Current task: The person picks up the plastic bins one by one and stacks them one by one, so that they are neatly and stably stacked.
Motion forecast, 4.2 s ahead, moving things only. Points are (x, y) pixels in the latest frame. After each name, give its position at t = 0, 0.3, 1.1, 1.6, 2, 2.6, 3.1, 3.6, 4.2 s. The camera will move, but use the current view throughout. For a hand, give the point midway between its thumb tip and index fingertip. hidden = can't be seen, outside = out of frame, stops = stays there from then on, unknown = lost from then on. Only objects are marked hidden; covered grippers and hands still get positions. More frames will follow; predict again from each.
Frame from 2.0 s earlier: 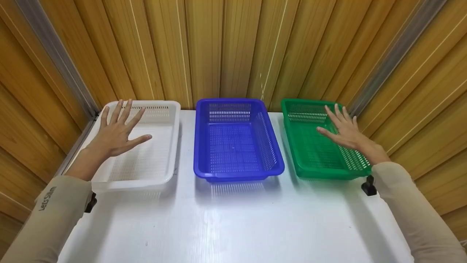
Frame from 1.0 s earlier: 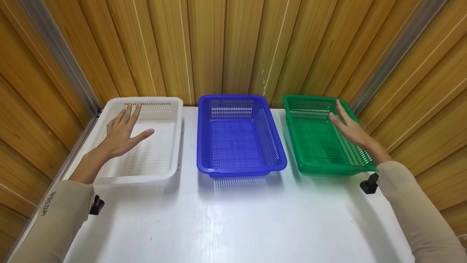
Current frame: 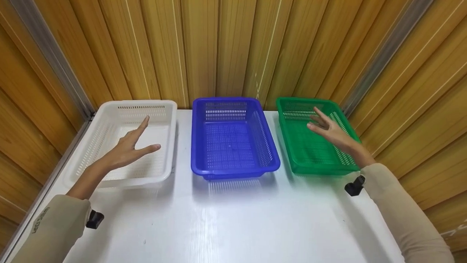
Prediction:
blue plastic basket: (232, 139) (232, 139) (232, 139) (232, 139) (232, 139) (231, 138) (232, 138) (232, 137) (230, 126)
left hand: (157, 133) (167, 134) (192, 139) (204, 144) (203, 148) (202, 149) (204, 154) (201, 151) (194, 138)
right hand: (318, 119) (309, 125) (285, 137) (278, 141) (276, 146) (273, 152) (273, 153) (275, 150) (277, 140)

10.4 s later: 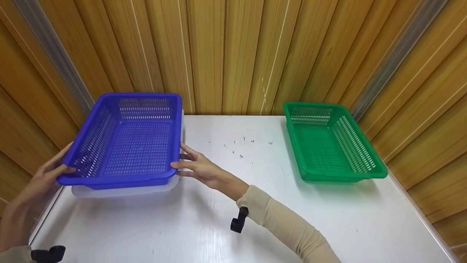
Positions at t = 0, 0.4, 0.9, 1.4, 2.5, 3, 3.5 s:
blue plastic basket: (130, 140) (130, 142) (130, 145) (134, 151) (134, 152) (135, 152) (143, 147)
white plastic basket: (128, 191) (128, 191) (128, 191) (128, 191) (128, 191) (130, 200) (143, 195)
left hand: (79, 157) (80, 158) (79, 163) (83, 169) unknown
right hand: (178, 155) (177, 157) (177, 162) (177, 164) (174, 170) (178, 169) (192, 162)

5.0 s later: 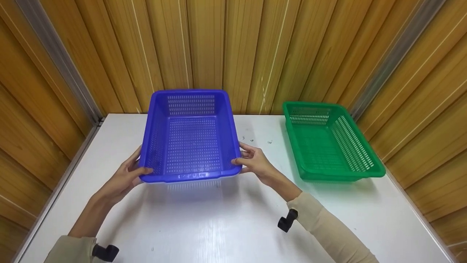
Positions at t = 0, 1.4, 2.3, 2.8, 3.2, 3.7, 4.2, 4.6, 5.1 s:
blue plastic basket: (191, 136) (224, 139) (229, 142) stops
white plastic basket: (193, 183) (227, 183) (232, 183) (233, 180) (233, 181) (229, 181) stops
left hand: (152, 158) (189, 158) (194, 160) (196, 157) (199, 157) (194, 151) (204, 137) (248, 145) (285, 154)
right hand: (236, 154) (268, 160) (271, 162) (272, 159) (275, 156) (279, 158) (310, 149) (344, 144) (375, 145)

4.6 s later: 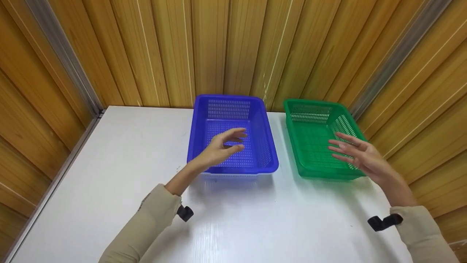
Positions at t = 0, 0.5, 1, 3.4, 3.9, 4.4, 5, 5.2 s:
green plastic basket: (328, 139) (328, 139) (328, 139) (338, 131) (341, 124) (332, 119) (319, 112) hidden
left hand: (249, 141) (286, 151) (311, 164) (314, 149) (314, 140) (304, 129) (285, 122) unknown
right hand: (344, 143) (374, 145) (387, 154) unknown

